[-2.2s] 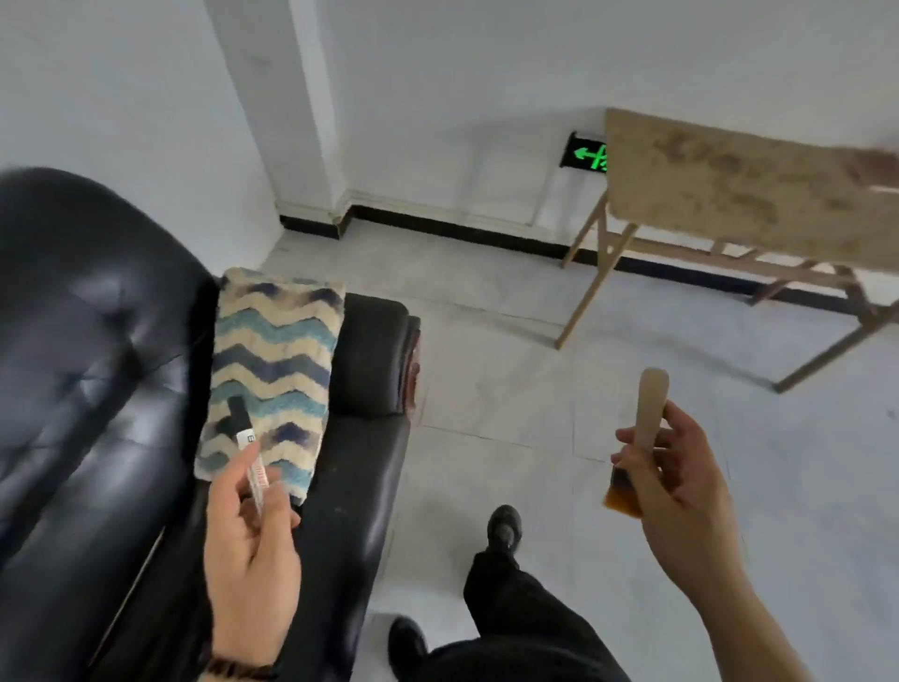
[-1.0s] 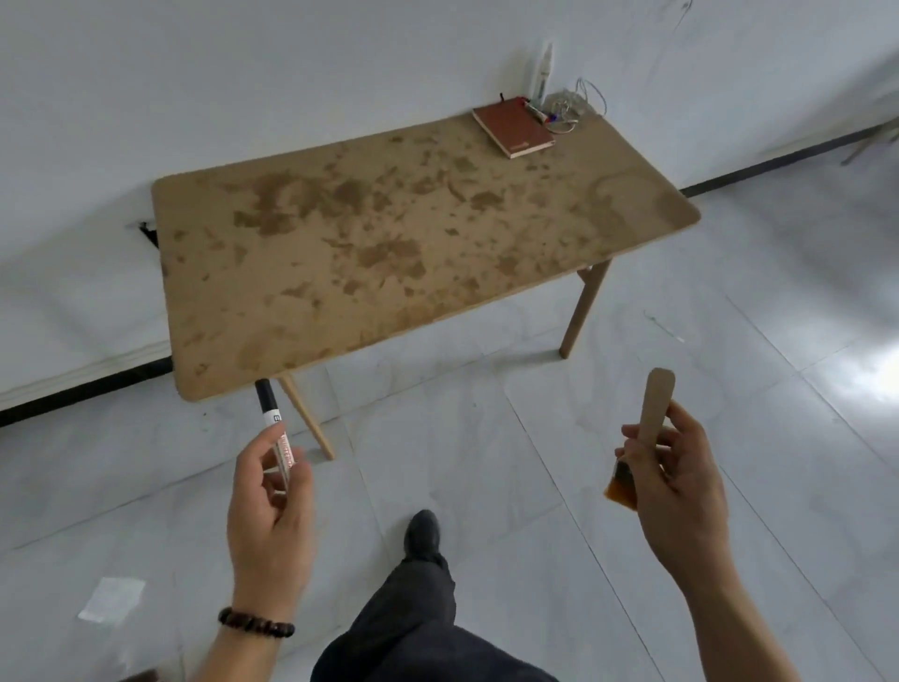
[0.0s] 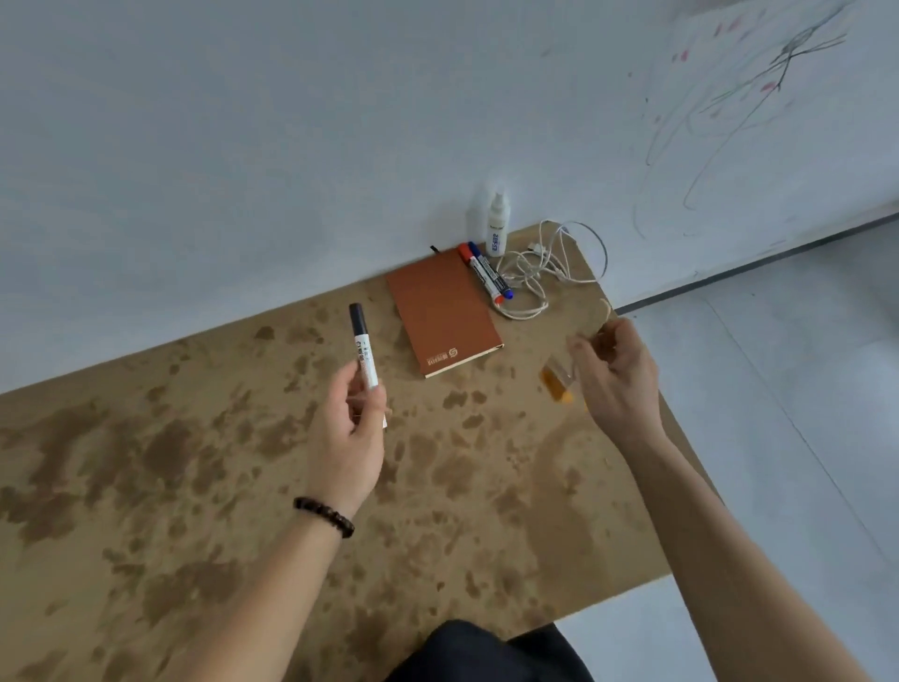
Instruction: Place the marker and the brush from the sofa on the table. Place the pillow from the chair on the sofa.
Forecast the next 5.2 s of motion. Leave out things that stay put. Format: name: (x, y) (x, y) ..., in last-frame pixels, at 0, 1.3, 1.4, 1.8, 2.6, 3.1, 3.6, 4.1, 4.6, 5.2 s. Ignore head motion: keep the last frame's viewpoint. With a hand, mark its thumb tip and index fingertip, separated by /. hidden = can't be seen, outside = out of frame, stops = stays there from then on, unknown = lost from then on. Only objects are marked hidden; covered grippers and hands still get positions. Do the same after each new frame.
white marker with black cap: (367, 360) (429, 314) (429, 314) (429, 314) hidden hidden hidden hidden hidden hidden
wooden-handled paintbrush: (579, 359) (502, 289) (502, 289) (502, 289) hidden hidden hidden hidden hidden hidden
left hand: (378, 383)/(376, 361) (361, 396)/(334, 366) (315, 450)/(284, 414) outside unknown
right hand: (575, 336)/(582, 342) (499, 331)/(509, 300) (501, 369)/(515, 325) (595, 587)/(572, 532) outside unknown

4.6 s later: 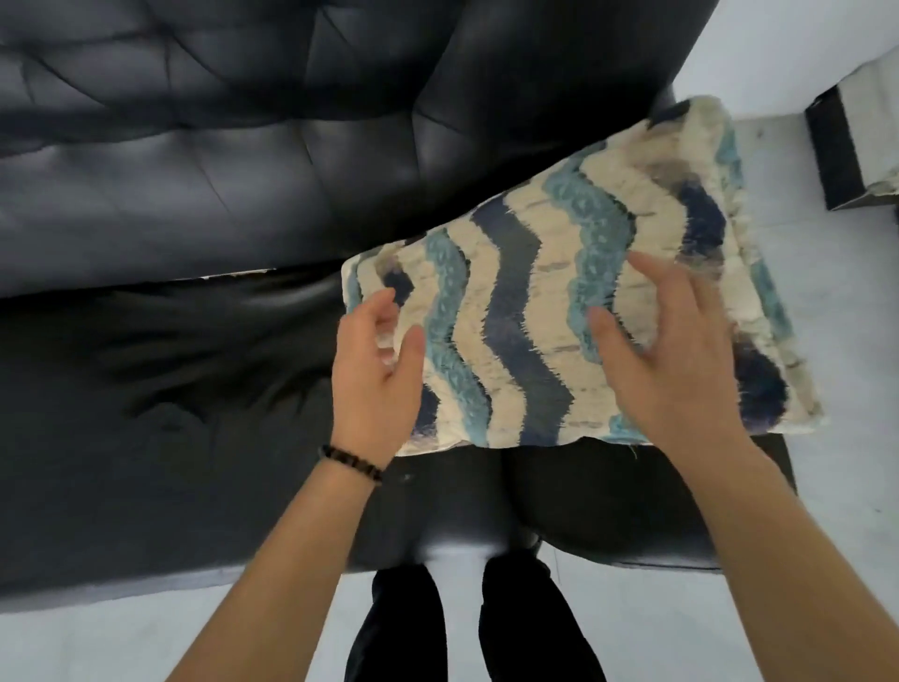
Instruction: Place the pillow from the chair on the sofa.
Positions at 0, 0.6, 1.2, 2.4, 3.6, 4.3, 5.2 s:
blue and cream zigzag pillow: (548, 302) (496, 296) (201, 225) (260, 234) (266, 213) (266, 213) hidden
left hand: (415, 328)/(394, 293) (369, 290)/(367, 301) (23, 266)/(38, 267) (128, 266)/(86, 243) unknown
right hand: (597, 310)/(634, 256) (515, 296)/(552, 277) (256, 297)/(289, 282) (271, 291)/(257, 229) unknown

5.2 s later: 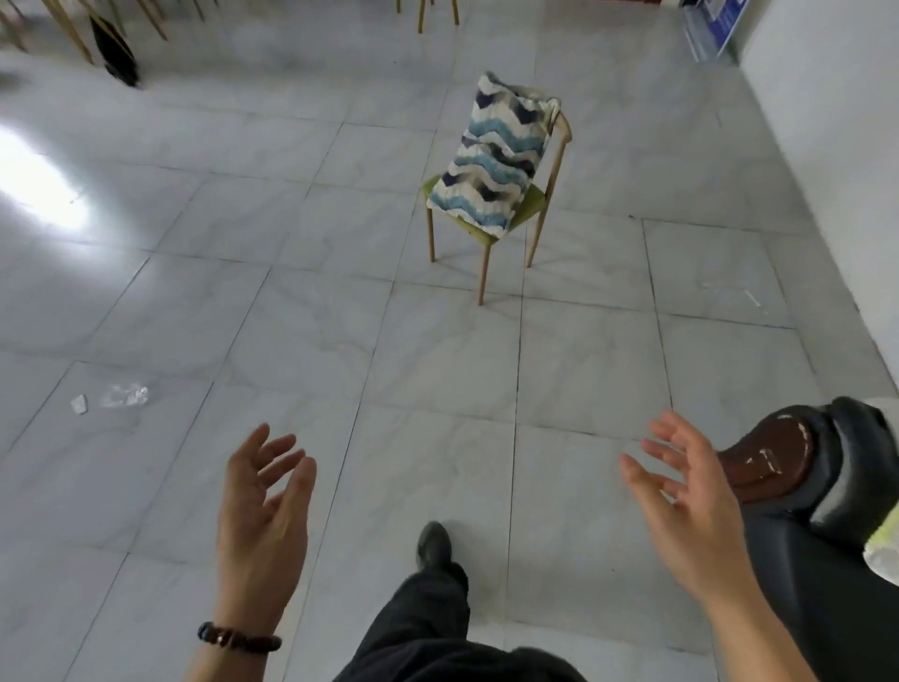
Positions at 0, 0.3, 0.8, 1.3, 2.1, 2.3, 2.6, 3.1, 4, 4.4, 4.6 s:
blue and cream zigzag pillow: (494, 155) (494, 155) (494, 155) (494, 155) (498, 122) (509, 95) (523, 36) (585, 16) (793, 217) outside outside
left hand: (302, 462)/(268, 423) (356, 195)/(336, 169) (402, 24)/(387, 13) (446, 34)/(444, 22) (498, 52)/(497, 67) (504, 18)/(507, 38) outside outside (825, 132)/(832, 130) outside outside
right hand: (630, 464)/(656, 410) (579, 222)/(609, 197) (530, 46)/(548, 30) (510, 37)/(526, 30) (511, 78)/(558, 85) (525, 48)/(572, 70) (540, 10)/(561, 20) outside (798, 177)/outside outside outside

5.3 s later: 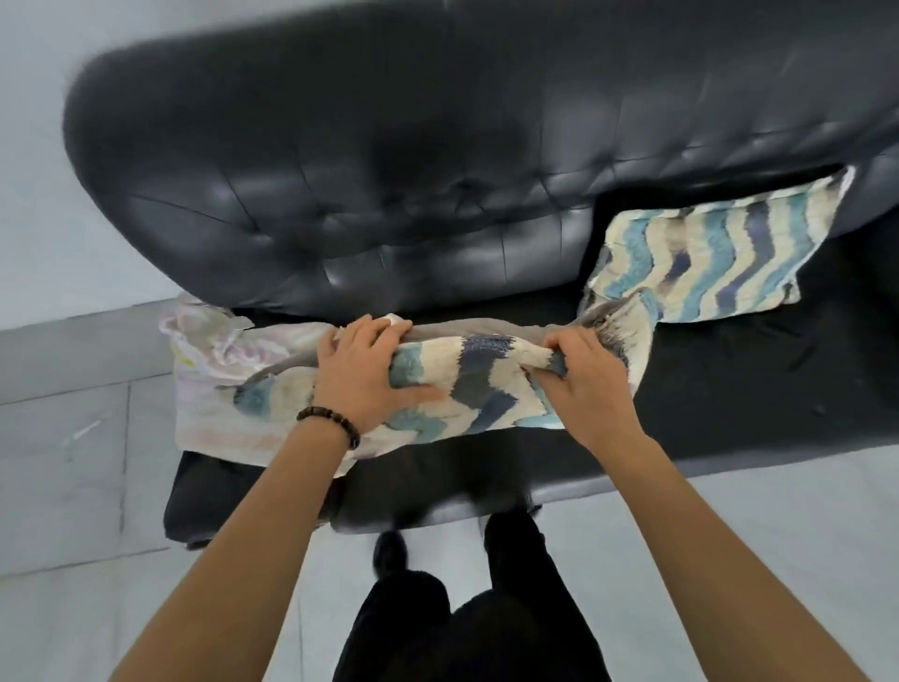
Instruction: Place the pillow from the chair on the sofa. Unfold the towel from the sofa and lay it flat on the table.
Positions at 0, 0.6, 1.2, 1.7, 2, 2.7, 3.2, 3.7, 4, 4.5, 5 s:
blue and cream zigzag pillow: (471, 382) (481, 286) stops
white towel with pastel stripes: (218, 380) (218, 380) (218, 380) (218, 380) (218, 380) (218, 380) (285, 394) (310, 400) (324, 386) (449, 412) (745, 576)
left hand: (443, 388)/(413, 331) (447, 287)/(443, 267) (433, 307)/(435, 290) (458, 298)/(446, 262) (448, 326)/(423, 304) (322, 425)/(300, 403) (290, 445)/(274, 439) (316, 455)/(317, 443) (356, 399)/(353, 380) (407, 407)/(401, 407) (737, 511)/(716, 531)
right hand: (531, 371)/(546, 357) (513, 289)/(541, 259) (530, 318)/(536, 319) (524, 316)/(528, 302) (516, 336)/(519, 306) (388, 399)/(379, 375) (337, 458)/(319, 450) (417, 431)/(446, 427) (391, 431)/(387, 378) (520, 404)/(530, 410) outside

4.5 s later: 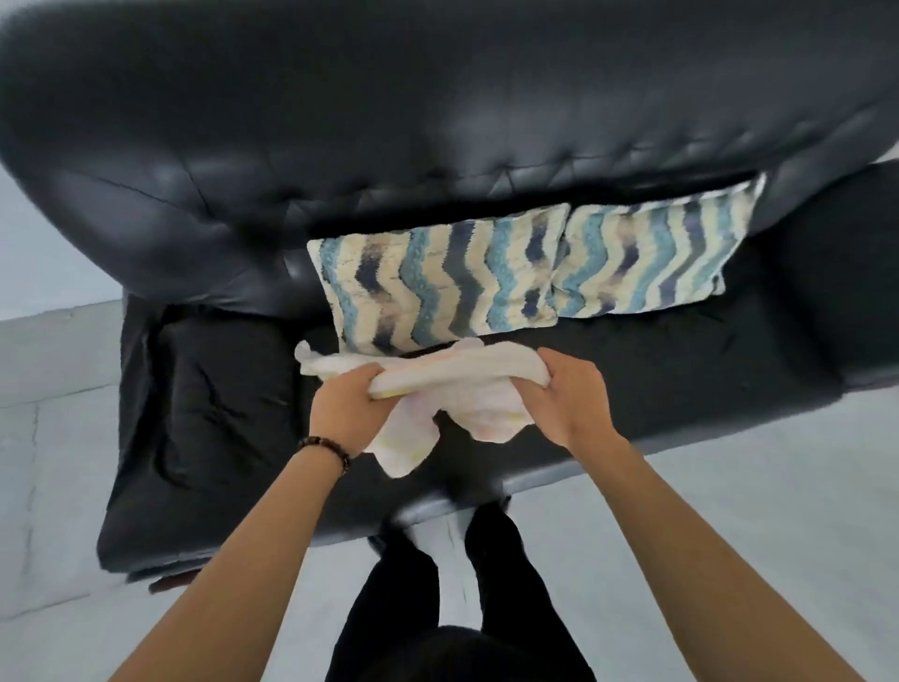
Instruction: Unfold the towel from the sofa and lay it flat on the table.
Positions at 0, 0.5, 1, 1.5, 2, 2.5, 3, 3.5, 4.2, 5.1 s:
white towel with pastel stripes: (435, 394) (747, 528) outside outside outside outside outside outside outside outside
left hand: (397, 386)/(390, 387) (731, 447)/(718, 464) outside outside outside outside outside outside outside outside
right hand: (516, 373)/(524, 381) outside outside outside outside unknown

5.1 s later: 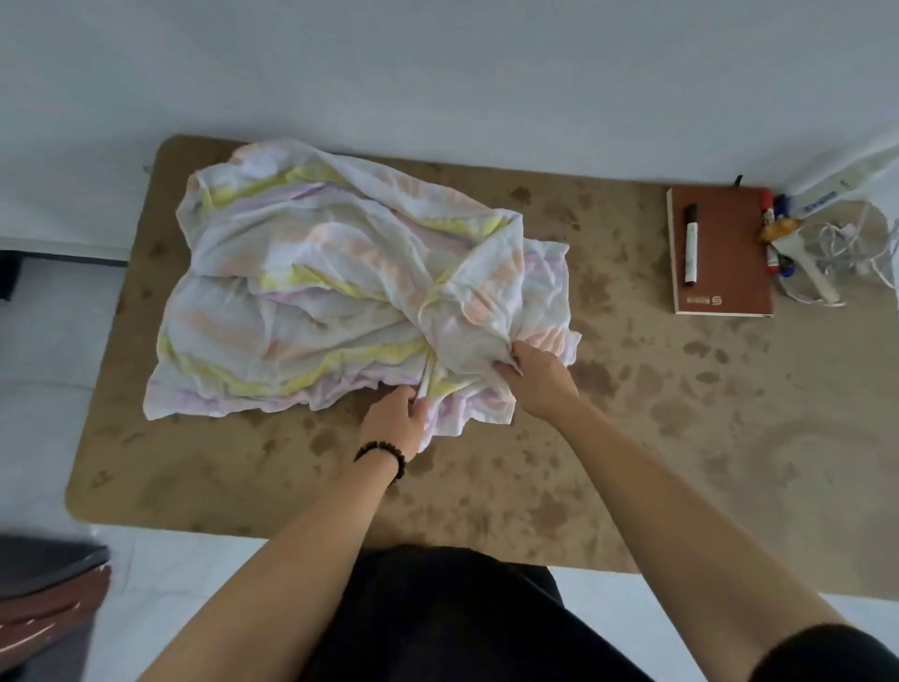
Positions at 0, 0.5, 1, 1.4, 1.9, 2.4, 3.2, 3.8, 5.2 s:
white towel with pastel stripes: (358, 288) (419, 303) (363, 331) (347, 337) (348, 331) (363, 354) hidden (312, 434) outside
left hand: (431, 392)/(419, 405) (202, 393)/(172, 397) (436, 469)/(446, 448) (211, 482)/(202, 474) (331, 436)/(339, 437) (287, 398)/(311, 379) unknown
right hand: (494, 363)/(510, 370) (628, 341)/(625, 353) (536, 462)/(549, 464) (492, 455)/(503, 430) (598, 482)/(598, 434) (452, 373)/(395, 413) unknown

